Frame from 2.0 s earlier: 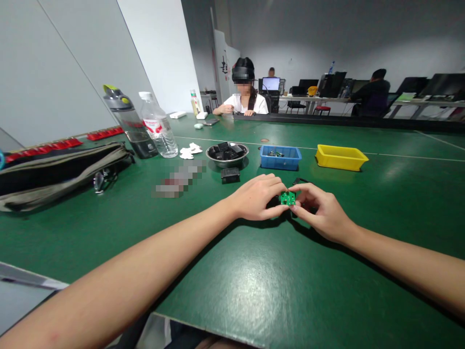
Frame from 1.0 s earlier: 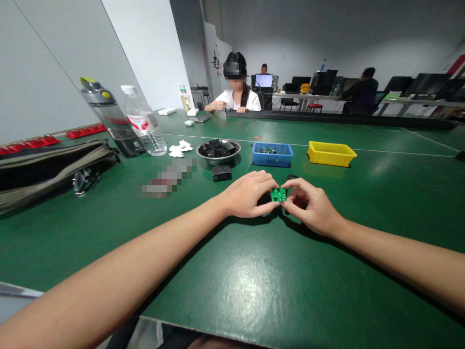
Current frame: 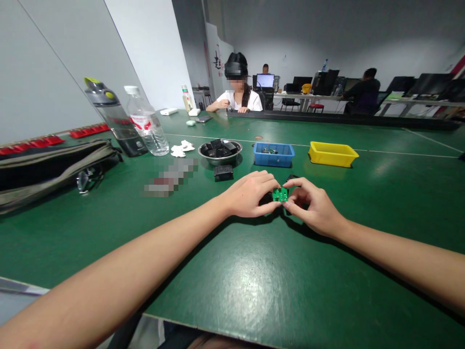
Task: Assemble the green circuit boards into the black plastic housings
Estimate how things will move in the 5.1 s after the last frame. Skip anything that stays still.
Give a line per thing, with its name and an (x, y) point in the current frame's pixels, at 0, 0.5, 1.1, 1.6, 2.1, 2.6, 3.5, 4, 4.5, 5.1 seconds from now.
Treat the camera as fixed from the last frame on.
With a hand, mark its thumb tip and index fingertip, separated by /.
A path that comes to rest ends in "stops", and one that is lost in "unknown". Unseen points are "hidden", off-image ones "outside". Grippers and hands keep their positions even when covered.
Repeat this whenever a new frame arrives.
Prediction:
green circuit board: (280, 195) (280, 195) (280, 195) (280, 196) (280, 195) (279, 195) (280, 194) (281, 192) (274, 188) (278, 197)
left hand: (281, 204)/(278, 196) (281, 205)/(276, 197) (281, 205)/(277, 197) (281, 205)/(277, 197) (280, 203)/(277, 197) (280, 204)/(278, 197) (282, 204)/(279, 194) (282, 199)/(282, 188) (278, 195)/(278, 184) (282, 204)/(283, 193)
right hand: (281, 204)/(284, 191) (281, 204)/(284, 191) (282, 205)/(283, 192) (283, 205)/(283, 192) (283, 205)/(283, 191) (282, 205)/(283, 192) (281, 204)/(283, 192) (284, 202)/(282, 190) (282, 202)/(279, 194) (281, 205)/(283, 205)

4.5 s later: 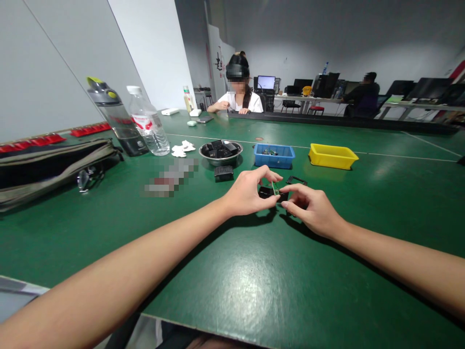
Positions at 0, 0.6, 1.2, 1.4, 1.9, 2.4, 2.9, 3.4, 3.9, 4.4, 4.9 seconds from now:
green circuit board: (274, 189) (278, 199) stops
left hand: (278, 197)/(278, 185) (282, 205)/(283, 194) (281, 206)/(278, 195) (280, 206)/(272, 197) (278, 205)/(271, 199) stops
right hand: (282, 204)/(279, 195) (281, 206)/(283, 207) (281, 204)/(282, 207) (282, 204)/(283, 208) (281, 208)/(279, 191) stops

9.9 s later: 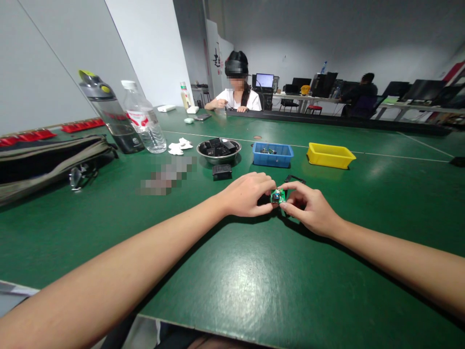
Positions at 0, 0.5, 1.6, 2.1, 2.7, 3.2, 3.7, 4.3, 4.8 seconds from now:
green circuit board: (278, 196) (279, 195) (271, 186) (271, 187) (259, 181) hidden hidden hidden hidden
black plastic housing: hidden (265, 195) (265, 195) (265, 195) (265, 195) (265, 193) (276, 188) (281, 190) (280, 190)
left hand: (275, 204)/(270, 200) (277, 202)/(273, 197) (270, 194)/(266, 187) (269, 194)/(268, 187) (256, 187)/(256, 180) (265, 202)/(264, 191) (277, 197)/(279, 183) stops
right hand: (280, 206)/(278, 194) (280, 205)/(278, 194) (290, 195)/(287, 184) (289, 192)/(284, 186) (291, 187)/(288, 185) (289, 191)/(285, 185) (284, 200)/(283, 180) (284, 199)/(283, 184) (285, 199)/(282, 184)

